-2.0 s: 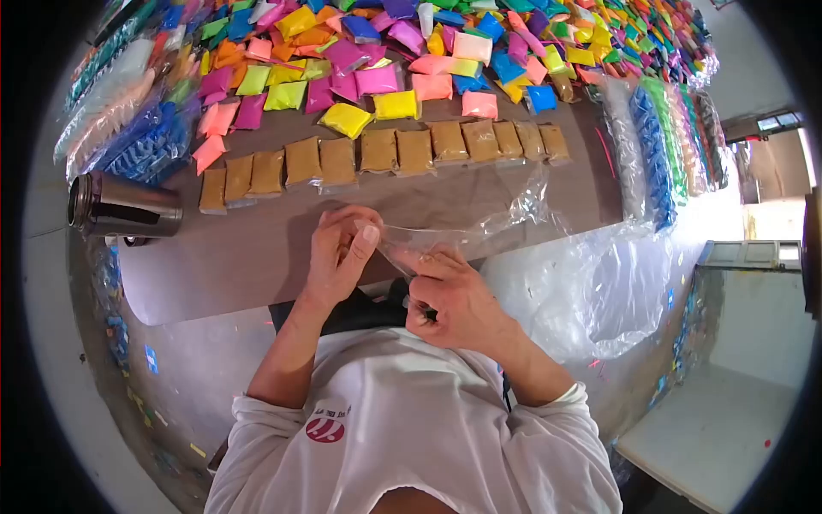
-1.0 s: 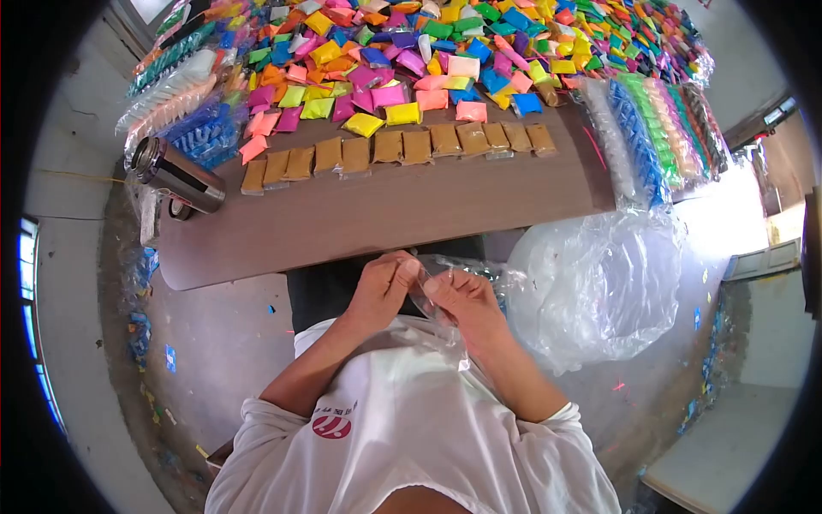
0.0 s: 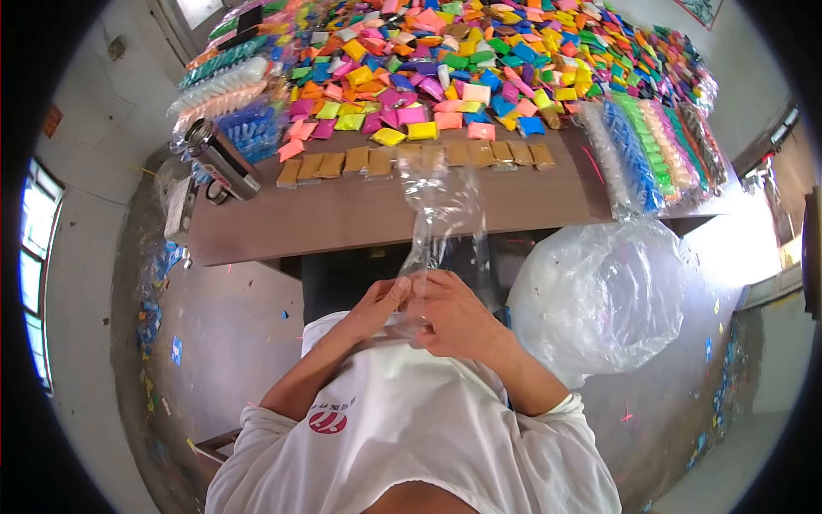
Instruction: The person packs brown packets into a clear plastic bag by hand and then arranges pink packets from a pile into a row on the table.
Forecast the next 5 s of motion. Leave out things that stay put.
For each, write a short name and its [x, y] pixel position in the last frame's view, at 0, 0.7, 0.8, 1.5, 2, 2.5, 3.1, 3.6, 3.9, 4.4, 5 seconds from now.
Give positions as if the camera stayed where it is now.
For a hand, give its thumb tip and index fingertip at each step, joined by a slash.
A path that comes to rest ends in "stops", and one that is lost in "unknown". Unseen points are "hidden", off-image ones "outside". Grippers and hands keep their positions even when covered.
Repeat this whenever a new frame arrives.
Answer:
clear plastic bag: [443, 225] [417, 247] [415, 247] [415, 248] [425, 249] [472, 215] [458, 292] [452, 298] [457, 306] [446, 303] [437, 296]
left hand: [406, 280]/[419, 297] [415, 309]/[412, 328] [413, 308]/[411, 328] [420, 313]/[418, 328] [425, 313]/[423, 329] [401, 294]/[411, 315] [383, 289]/[394, 296] [381, 286]/[385, 290] stops
right hand: [428, 327]/[415, 315] [428, 241]/[421, 249] [431, 234]/[421, 240] [427, 210]/[411, 212] [436, 212]/[415, 201] [426, 254]/[427, 237] [414, 309]/[408, 300] [396, 313]/[390, 303] [394, 312]/[386, 292] [392, 315]/[385, 296] [496, 295]/[496, 294]

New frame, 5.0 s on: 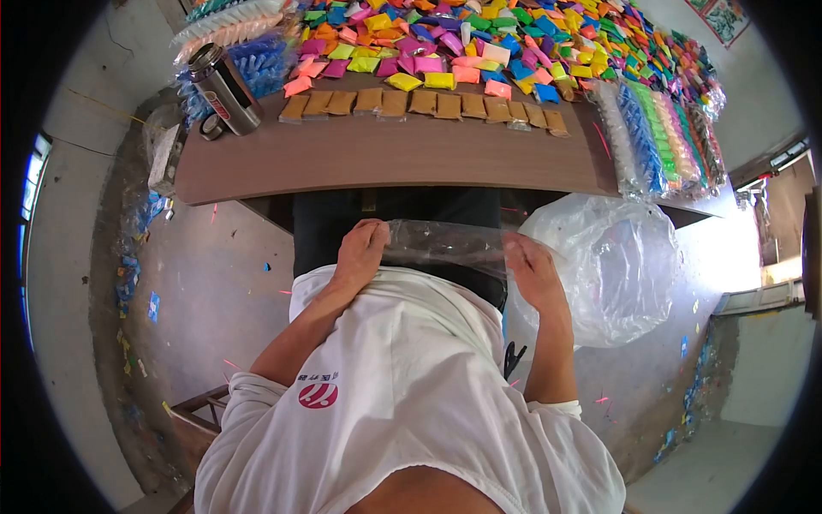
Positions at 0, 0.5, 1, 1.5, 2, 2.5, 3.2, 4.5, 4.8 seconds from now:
clear plastic bag: [446, 243] [453, 217] [456, 215] [461, 232] [456, 215] [439, 149] [414, 147] [426, 138] [426, 138]
left hand: [382, 226]/[383, 236] [392, 230]/[385, 242] [399, 234]/[386, 240] [395, 230]/[394, 233] [385, 213]/[386, 210] [356, 141]/[359, 144] [357, 135]/[361, 142] [361, 136]/[363, 139] [363, 141]/[363, 143]
right hand: [509, 245]/[507, 246] [422, 242]/[432, 212] [428, 258]/[435, 227] [524, 220]/[541, 207] [541, 199]/[542, 199] [516, 144]/[531, 136] [451, 178]/[449, 159] [425, 152]/[442, 137] [445, 144]/[458, 140]

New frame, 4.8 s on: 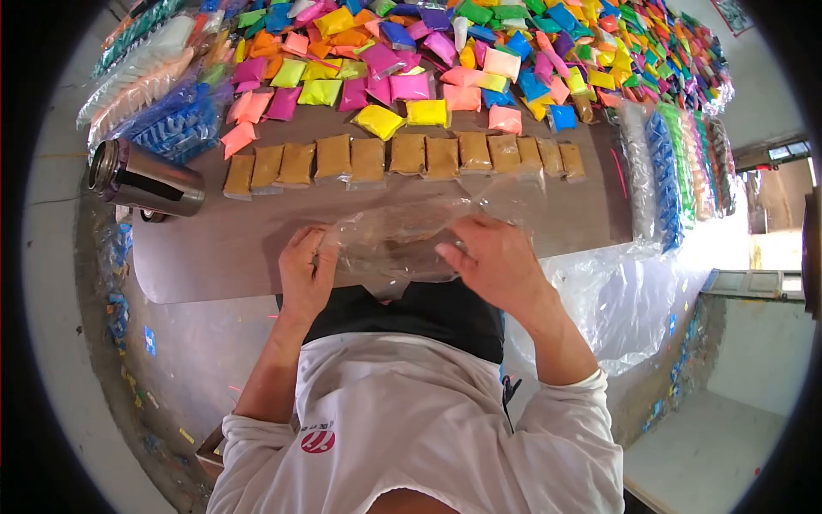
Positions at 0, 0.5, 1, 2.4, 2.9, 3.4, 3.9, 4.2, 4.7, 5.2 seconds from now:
clear plastic bag: [417, 234] [402, 238] [402, 227] [433, 221] [424, 224] [426, 230] [423, 229] [426, 228] [424, 232] [395, 238]
brown packet: [572, 161] [572, 161] [572, 161] [572, 161] [572, 161] [570, 158] [567, 148] [554, 151] [563, 141] [447, 247]
brown packet: [551, 158] [551, 158] [551, 158] [551, 158] [551, 158] [551, 158] [551, 158] [551, 158] [557, 145] [447, 262]
right hand: [445, 249]/[461, 239] [404, 208]/[423, 204] [413, 170]/[429, 153] [349, 286]/[349, 247] [403, 271]/[393, 245] [578, 181]/[576, 151] [577, 164]/[578, 140] [558, 178]/[556, 141] [563, 156]/[566, 128] [452, 269]/[450, 232]

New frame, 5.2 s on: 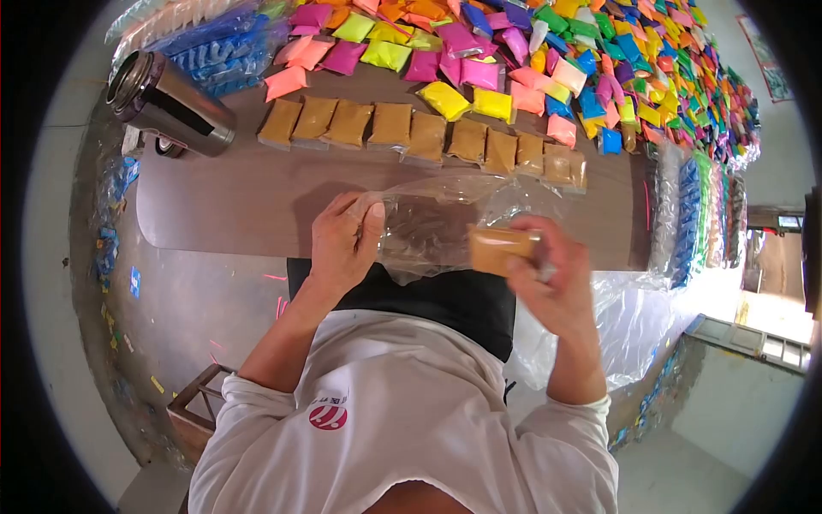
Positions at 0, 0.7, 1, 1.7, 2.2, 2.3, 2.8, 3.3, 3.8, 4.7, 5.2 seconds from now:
clear plastic bag: [450, 224] [476, 221] [478, 224] [481, 227] [479, 227] [481, 226] [481, 226] [479, 228] [476, 230] [481, 215] [483, 217]
brown packet: [505, 244] [399, 227] [394, 236] [389, 229] [402, 233] [402, 233] [404, 231] [401, 232] stops
brown packet: [500, 258] [389, 228] [385, 236] [379, 225] stops
brown packet: [577, 171] [577, 171] [577, 171] [577, 171] [577, 171] [579, 167] [581, 156] [566, 153] [554, 240] [428, 233] [430, 233]
brown packet: [556, 164] [556, 164] [556, 164] [556, 164] [556, 164] [556, 164] [556, 164] [556, 164] [548, 255] [414, 237] [414, 235]
left hand: [378, 205]/[379, 206] [366, 203]/[372, 195] [368, 202]/[374, 201] [393, 229]/[380, 211] stops
right hand: [509, 267]/[514, 230] [386, 251]/[404, 203] [385, 269]/[398, 205] [390, 270]/[398, 214] [591, 191]/[595, 159] [580, 192]/[582, 154] [588, 176]/[597, 147] [568, 178]/[576, 143] [562, 265]/[566, 233] [428, 267]/[441, 209] [420, 262]/[430, 227]

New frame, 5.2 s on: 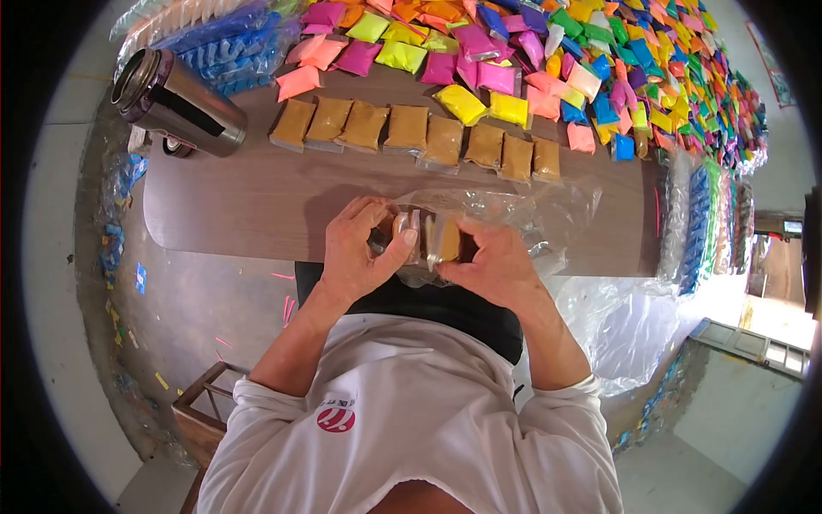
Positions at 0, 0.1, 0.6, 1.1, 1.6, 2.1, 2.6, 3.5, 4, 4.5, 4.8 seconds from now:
clear plastic bag: [501, 225] [500, 222] [496, 222] [491, 225] [499, 230] [495, 228] [491, 230] [484, 231] [491, 235] [491, 230] [481, 233]
brown packet: [546, 158] [546, 158] [546, 158] [546, 158] [546, 158] [543, 160] [551, 163] [527, 155] [595, 157] [506, 250] [487, 229]
brown packet: [516, 158] [516, 158] [516, 158] [516, 158] [516, 158] [516, 158] [516, 158] [516, 158] [587, 164] [489, 255] [473, 232]
right hand: [437, 269]/[447, 233] [443, 257]/[458, 227] [451, 255]/[452, 231] [496, 282]/[497, 253] [557, 174]/[554, 137] [539, 191]/[542, 140] [551, 188]/[552, 149] [522, 184]/[519, 125] [577, 167]/[593, 125] [500, 256]/[490, 237] [481, 225]/[479, 226]

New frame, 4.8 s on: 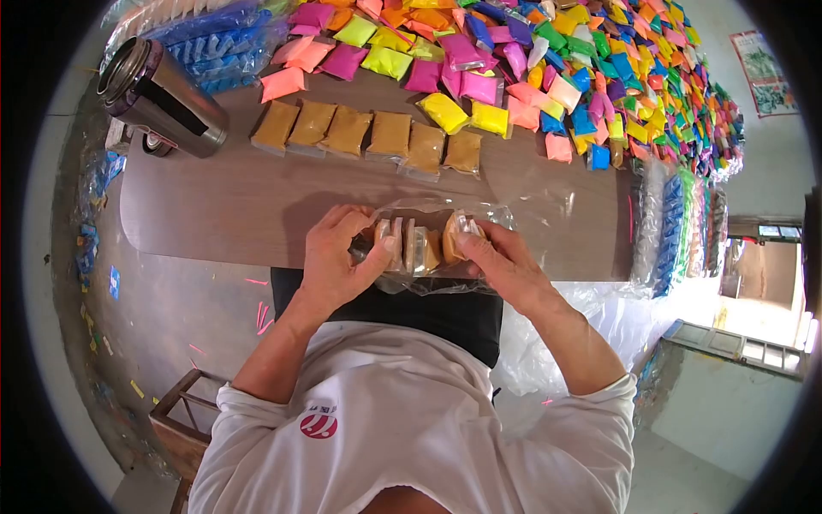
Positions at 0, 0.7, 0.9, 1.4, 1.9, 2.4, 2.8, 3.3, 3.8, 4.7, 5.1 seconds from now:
clear plastic bag: [462, 240] [466, 239] [465, 240] [467, 246] [460, 245] [458, 244] [462, 247] [477, 245] [464, 242] [454, 242] [446, 241]
brown packet: [467, 236] [466, 251] stops
brown packet: [462, 152] [462, 152] [462, 152] [462, 152] [464, 158] [426, 142] [550, 135] [509, 256] [503, 251] [493, 255] [493, 255]
brown packet: [425, 148] [425, 148] [425, 148] [425, 148] [425, 148] [425, 148] [525, 130] [492, 256] [487, 253] [477, 257] [477, 257]
right hand: [463, 232]/[459, 233] [456, 262]/[469, 235] [470, 264]/[479, 244] [493, 158]/[497, 139] [471, 178]/[480, 149] [428, 171]/[439, 145] [522, 171]/[522, 138] [494, 255]/[502, 276] [494, 259]/[520, 260] [523, 189]/[518, 174] [386, 153]/[385, 119]

